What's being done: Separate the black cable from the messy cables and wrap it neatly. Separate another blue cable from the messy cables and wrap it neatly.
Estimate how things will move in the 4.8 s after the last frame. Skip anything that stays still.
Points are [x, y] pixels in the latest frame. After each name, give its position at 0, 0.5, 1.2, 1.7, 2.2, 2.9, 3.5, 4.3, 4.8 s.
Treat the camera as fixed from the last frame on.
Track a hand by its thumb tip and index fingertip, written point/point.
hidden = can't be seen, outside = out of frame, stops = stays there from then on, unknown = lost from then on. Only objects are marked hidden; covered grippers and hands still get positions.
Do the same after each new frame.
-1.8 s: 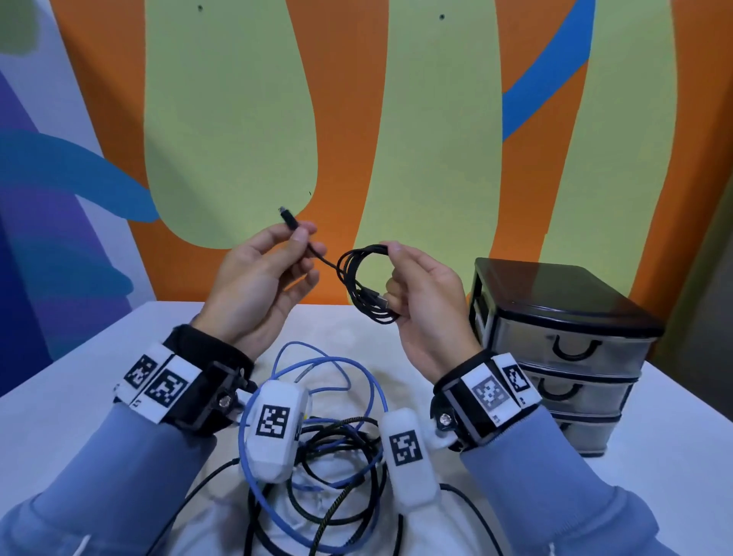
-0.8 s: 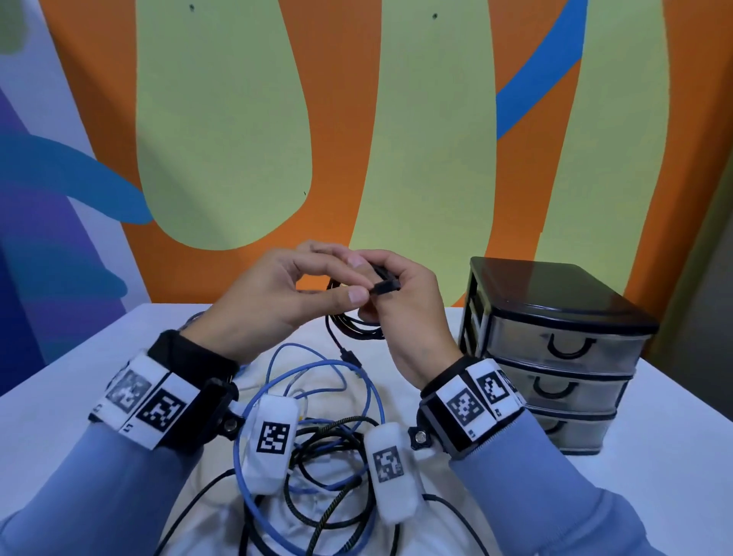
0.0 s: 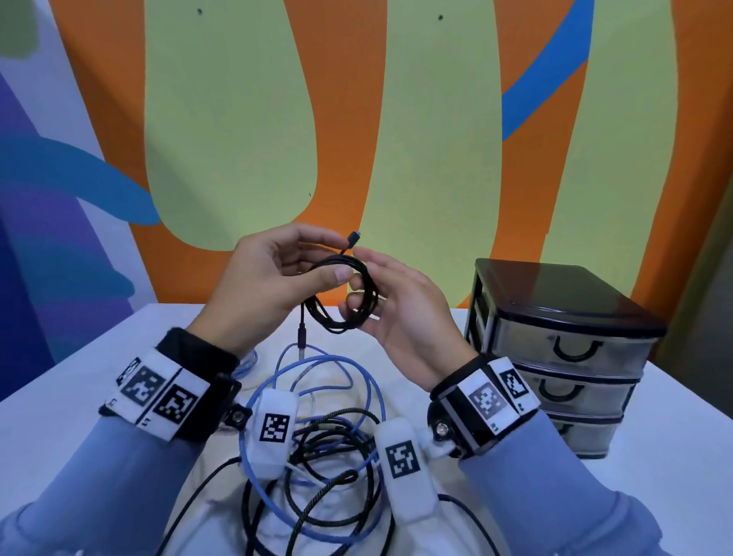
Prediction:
thin black USB cable: [340, 293] [367, 281] [361, 288] [370, 279] [309, 270] [192, 254] [135, 361] [131, 360] [127, 360]
long blue network cable: [314, 426] [314, 426] [314, 426] [314, 426] [314, 426] [322, 368] [328, 359] [378, 342] [394, 311]
tangle of black and white cables: [323, 479] [323, 479] [323, 479] [323, 479] [323, 479] [323, 479] [323, 479] [403, 398] [411, 381]
left hand: [345, 275]/[339, 245] [335, 292]/[334, 274] [345, 279]/[340, 256] [342, 261]/[349, 252] [298, 261]/[294, 258] [180, 243]/[171, 245] [129, 342]/[97, 349] [316, 389]/[316, 355] [355, 314]/[344, 318]
right hand: [369, 267]/[353, 255] [386, 249]/[370, 250] [384, 258]/[368, 257] [398, 246]/[378, 246] [332, 282]/[336, 267] [377, 328]/[358, 338] [368, 297]/[359, 317] [399, 282]/[386, 290] [418, 253]/[410, 235]

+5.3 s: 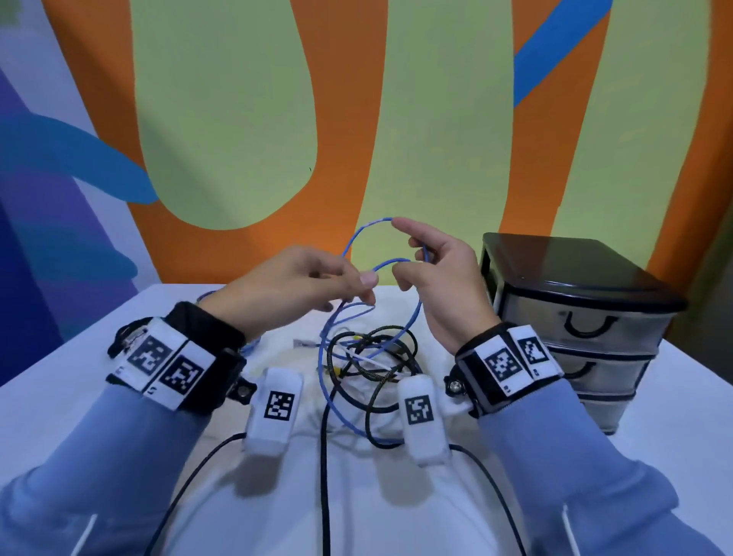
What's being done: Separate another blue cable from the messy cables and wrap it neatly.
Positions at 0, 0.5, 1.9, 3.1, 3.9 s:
long blue network cable: [373, 315] [352, 301] [336, 307] [275, 272] [270, 290]
tangle of black and white cables: [371, 376] [335, 379] [331, 375] [300, 350] [351, 342]
left hand: [378, 270]/[369, 302] [319, 228]/[312, 228] [307, 222]/[305, 244] [151, 115]/[167, 156] [174, 127]/[132, 149]
right hand: [398, 281]/[393, 223] [401, 213]/[390, 181] [380, 251]/[365, 272] [338, 294]/[366, 224] [405, 314]/[386, 302]

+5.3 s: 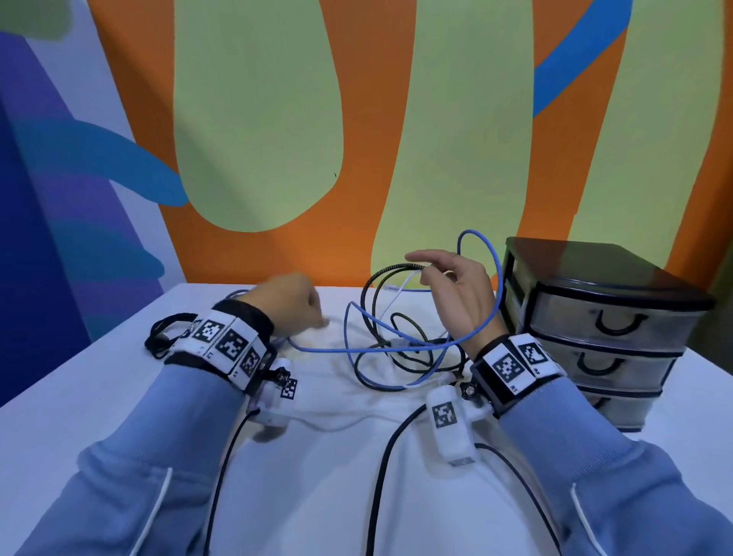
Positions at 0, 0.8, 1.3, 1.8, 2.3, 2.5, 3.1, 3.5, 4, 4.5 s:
long blue network cable: [401, 335] [406, 335] [414, 328] [364, 292] [388, 321] [411, 308] [400, 327] [404, 325] [350, 259] [352, 287]
tangle of black and white cables: [403, 330] [404, 339] [405, 336] [404, 347] [411, 339] [413, 340] [405, 347] [403, 350] [406, 339] [401, 342]
left hand: [326, 315]/[311, 322] [310, 262]/[314, 239] [360, 255]/[364, 277] [264, 216]/[265, 195] [299, 243]/[319, 250] [366, 228]/[363, 244] [404, 259]/[392, 284] [409, 248]/[386, 277] [265, 153]/[281, 185] [302, 256]/[322, 236]
right hand: [429, 270]/[408, 261] [429, 284]/[410, 281] [427, 277]/[409, 269] [438, 305]/[405, 309] [455, 281]/[427, 269] [462, 278]/[421, 271] [417, 272]/[420, 252] [423, 277]/[402, 244] [392, 285]/[394, 287] [385, 280]/[371, 289]

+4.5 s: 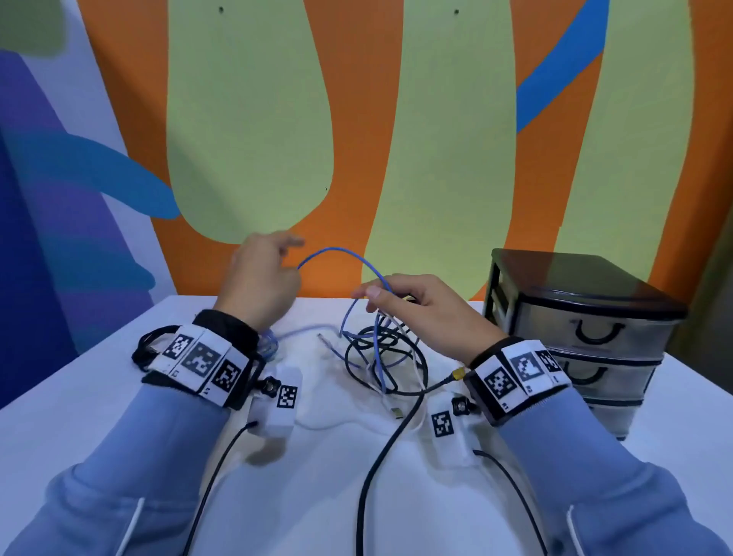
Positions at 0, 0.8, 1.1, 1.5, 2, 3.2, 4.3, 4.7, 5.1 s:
long blue network cable: [340, 298] [360, 332] [324, 298] [316, 319] [360, 324] [397, 292] [339, 319] [355, 327] [351, 334]
tangle of black and white cables: [387, 353] [394, 349] [409, 340] [406, 347] [398, 359] [420, 365] [394, 334] [392, 329] [379, 345]
left hand: [290, 268]/[311, 248] [388, 281]/[378, 289] [289, 175]/[294, 188] [259, 217]/[274, 223] [396, 291]/[372, 316] [397, 297]/[433, 247] [293, 186]/[304, 210] [339, 211]/[354, 222] [351, 260]/[356, 284]
right hand: [371, 291]/[358, 300] [359, 333]/[371, 311] [382, 337]/[375, 311] [390, 281]/[385, 297] [387, 299]/[368, 301] [377, 339]/[387, 317] [373, 311]/[377, 269] [386, 288]/[413, 255] [377, 318]/[359, 272]

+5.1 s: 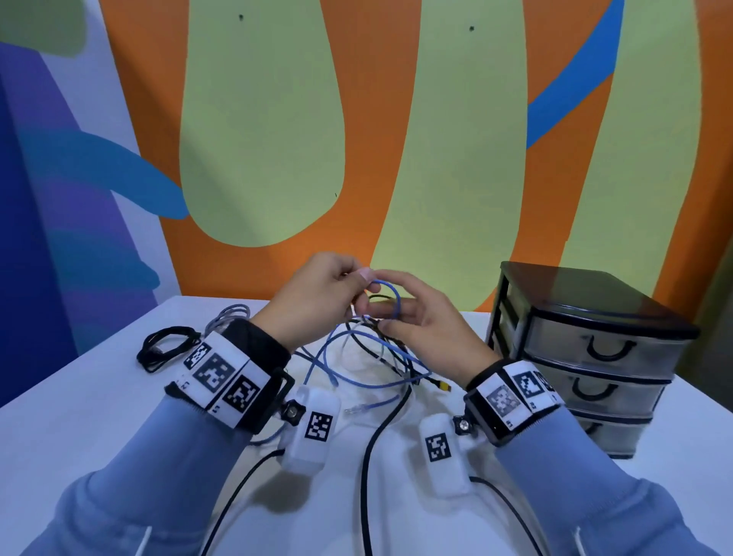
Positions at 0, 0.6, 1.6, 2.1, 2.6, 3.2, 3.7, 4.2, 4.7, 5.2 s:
long blue network cable: [361, 342] [340, 309] [366, 323] [389, 330] [419, 332] [367, 324] [396, 293] [418, 307] [326, 324] [378, 281]
tangle of black and white cables: [395, 355] [437, 447] stops
left hand: [364, 268]/[368, 293] [315, 186]/[332, 209] [353, 234]/[366, 245] [384, 240]/[386, 259] [443, 350]/[444, 281] [375, 321]/[409, 273] [355, 261]/[358, 256] [416, 333]/[423, 281] [370, 257]/[362, 238] [361, 300]/[372, 280]
right hand: [386, 327]/[370, 281] [400, 282]/[409, 279] [443, 248]/[417, 261] [443, 225]/[406, 246] [477, 209]/[445, 193] [419, 243]/[410, 250] [451, 222]/[461, 256] [460, 196]/[451, 183] [383, 250]/[385, 288] [454, 227]/[445, 236]

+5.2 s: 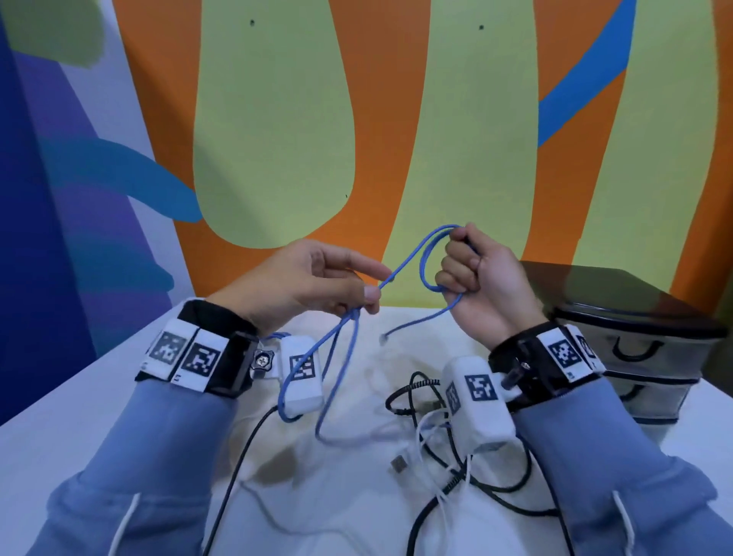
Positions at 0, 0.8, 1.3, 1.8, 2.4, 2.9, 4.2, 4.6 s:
long blue network cable: [392, 281] [300, 285] [411, 269] [381, 255] [434, 264] [398, 271] [418, 278] [411, 280]
left hand: [376, 300]/[387, 280] [362, 290]/[372, 278] [389, 305]/[390, 297] [357, 272]/[372, 240] [396, 316]/[398, 283] [361, 266]/[370, 261] [387, 299]/[418, 240] [397, 253]/[379, 273]
right hand: [467, 227]/[458, 236] [392, 261]/[389, 297] [458, 224]/[423, 213] [403, 251]/[389, 266] [464, 225]/[431, 215] [397, 261]/[389, 294] [412, 253]/[441, 287] [426, 233]/[432, 274]

